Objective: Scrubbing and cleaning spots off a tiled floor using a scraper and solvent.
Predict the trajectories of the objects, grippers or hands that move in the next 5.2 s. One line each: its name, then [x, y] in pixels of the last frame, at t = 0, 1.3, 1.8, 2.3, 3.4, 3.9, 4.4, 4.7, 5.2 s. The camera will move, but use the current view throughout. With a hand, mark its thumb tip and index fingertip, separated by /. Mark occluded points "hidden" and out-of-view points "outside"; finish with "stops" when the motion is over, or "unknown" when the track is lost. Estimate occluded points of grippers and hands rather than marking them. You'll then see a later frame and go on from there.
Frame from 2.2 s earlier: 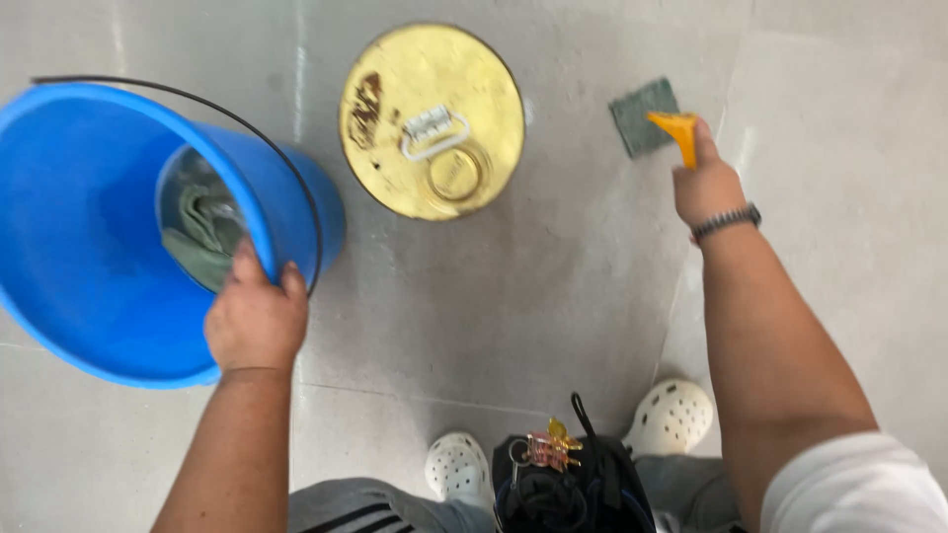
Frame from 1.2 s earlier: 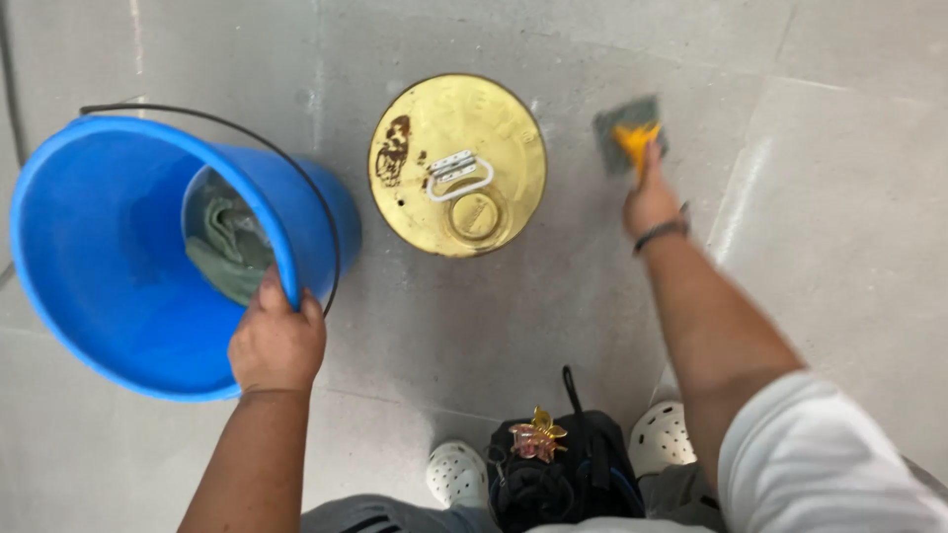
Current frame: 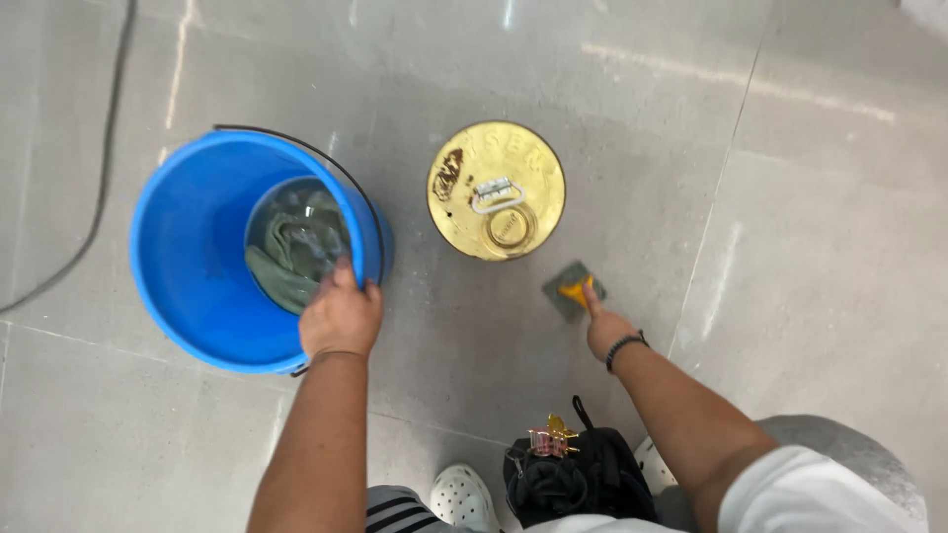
blue plastic bucket: [258, 250] [265, 194] [262, 199] [257, 197] [260, 212] [261, 225] [263, 231] [252, 217] [251, 181]
orange floor scraper: [579, 293] hidden hidden hidden hidden [620, 338] [623, 337] [624, 339] [624, 330]
left hand: [371, 284]/[344, 255] [356, 254]/[330, 235] [357, 257]/[330, 239] [357, 260]/[329, 242] [354, 261]/[329, 248] [351, 274]/[325, 264] [346, 280]/[320, 270] [329, 266]/[306, 241] [5, 202]/outside

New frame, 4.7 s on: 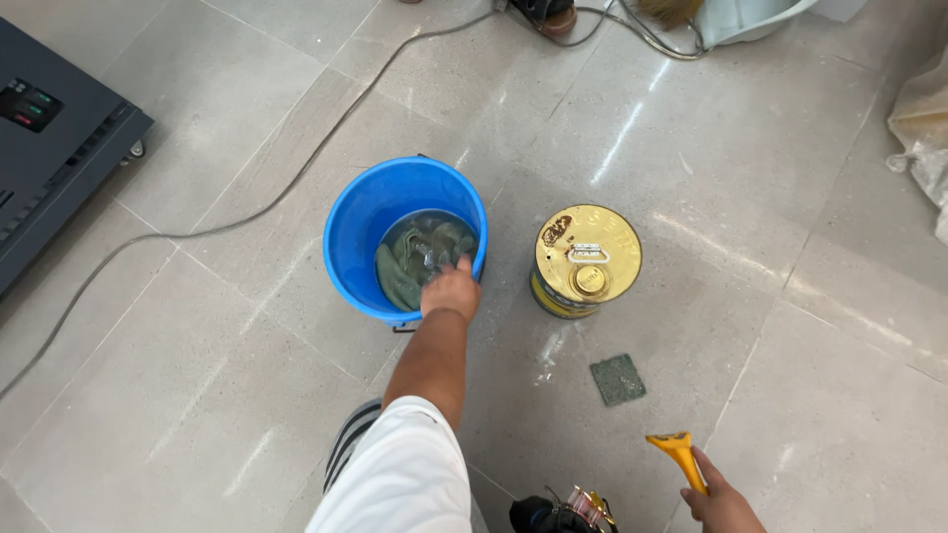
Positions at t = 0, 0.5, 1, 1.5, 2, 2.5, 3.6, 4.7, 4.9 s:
blue plastic bucket: [406, 240] [419, 216] [419, 216] [419, 216] [419, 216] [419, 216] [451, 245] [431, 342] [431, 342]
orange floor scraper: [681, 456] [686, 443] [697, 451] [693, 460] [670, 458] [672, 463] [712, 520] [680, 439] [676, 453]
green and gold solvent can: [587, 261] [587, 261] [587, 261] [587, 261] [595, 231] [607, 218] [563, 197] stops
left hand: [470, 281]/[462, 258] [367, 152]/[305, 105] [350, 162]/[308, 109] [593, 292]/[598, 283] [587, 230]/[587, 231] [604, 194]/[600, 190] [487, 314]/[471, 305] [435, 299]/[439, 290] [431, 294]/[424, 282]
right hand: [686, 494]/[695, 451] [693, 467]/[695, 447] [703, 474]/[707, 452] [699, 486]/[702, 460] [675, 492]/[681, 472] [674, 500]/[685, 485] outside/[716, 530] [693, 466]/[695, 446] [695, 483]/[697, 465]

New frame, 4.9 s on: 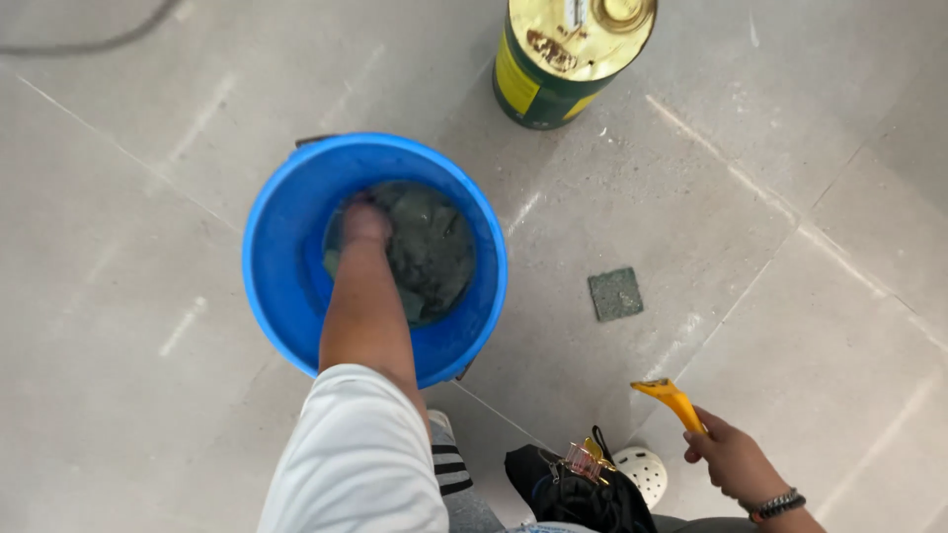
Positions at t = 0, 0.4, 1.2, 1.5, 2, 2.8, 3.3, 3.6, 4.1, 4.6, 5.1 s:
orange floor scraper: [675, 403] [685, 412] [663, 314] [661, 325] stops
grey stringy mop rag: hidden hidden [469, 315] [468, 324] [447, 341] [448, 303] [436, 315] [424, 308] [421, 288] [588, 375] outside
left hand: [396, 210]/[388, 193] [412, 259]/[402, 236] [471, 325]/[461, 289] [468, 345]/[461, 308] [420, 317]/[421, 294] [454, 299]/[442, 296] [420, 283]/[418, 274] [425, 290]/[418, 285] [420, 272]/[408, 265] [490, 355]/[442, 284] [461, 322]/[433, 261]
right hand: [692, 436]/[694, 412] [697, 443]/[705, 419] [653, 349]/[676, 317] [504, 320]/[500, 290] [479, 279]/[429, 300] [468, 282]/[455, 288] [449, 274]/[432, 276] [452, 280]/[435, 275] [439, 290]/[472, 266] [638, 393]/[584, 339] outside/[893, 512]

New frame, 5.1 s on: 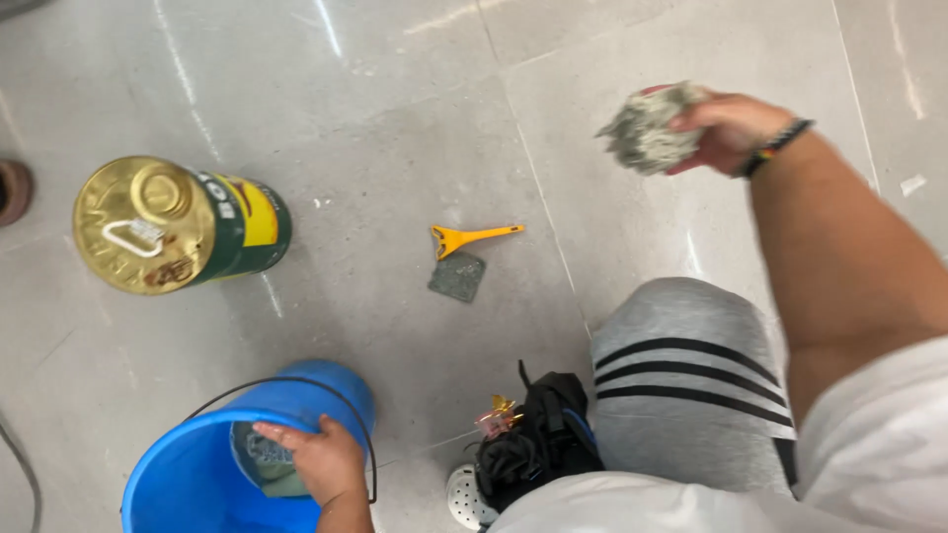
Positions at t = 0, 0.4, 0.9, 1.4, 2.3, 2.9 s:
blue plastic bucket: [249, 459] [277, 419] [256, 419] [265, 381] [301, 343] [317, 335]
grey stringy mop rag: [652, 129] [736, 150] [709, 117] [692, 157] [644, 251] [615, 241]
left hand: [327, 417]/[249, 429] [321, 407]/[252, 413] [304, 360]/[226, 374] [321, 354]/[249, 363] [296, 368]/[234, 362] [302, 369]/[242, 350]
right hand: [672, 129]/[641, 105] [739, 147]/[752, 125] [719, 123]/[738, 96] [701, 173]/[705, 151] [667, 268]/[645, 250] [594, 268]/[594, 233]

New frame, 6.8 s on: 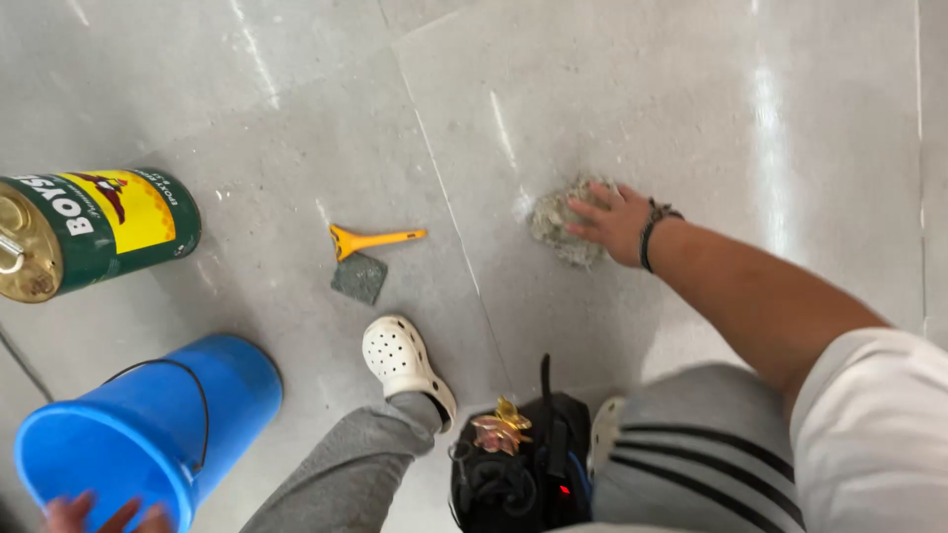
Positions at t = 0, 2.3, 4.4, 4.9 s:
grey stringy mop rag: [572, 222] [585, 252] [884, 217] [898, 68]
right hand: [618, 242]/[565, 230] [589, 275]/[566, 250] [860, 231]/outside [857, 95]/[924, 39]

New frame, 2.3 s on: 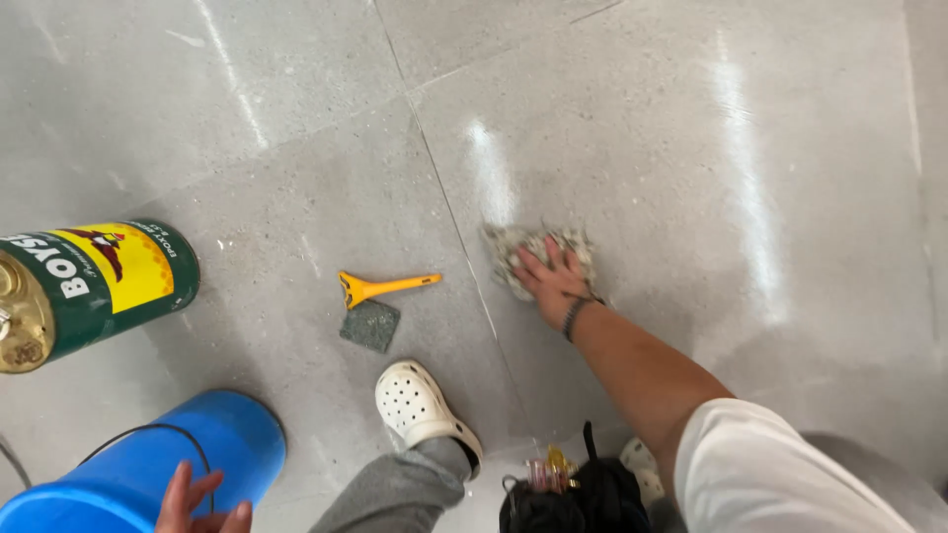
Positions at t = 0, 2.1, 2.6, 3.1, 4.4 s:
blue plastic bucket: [156, 471] [156, 471] [156, 471] [156, 471] outside
grey stringy mop rag: [536, 258] [791, 188] [779, 56] [801, 96] [429, 80]
right hand: [544, 279]/[517, 258] [774, 203]/[857, 160] [750, 83]/[795, 30] [772, 94]/[832, 53] [410, 64]/[398, 11]

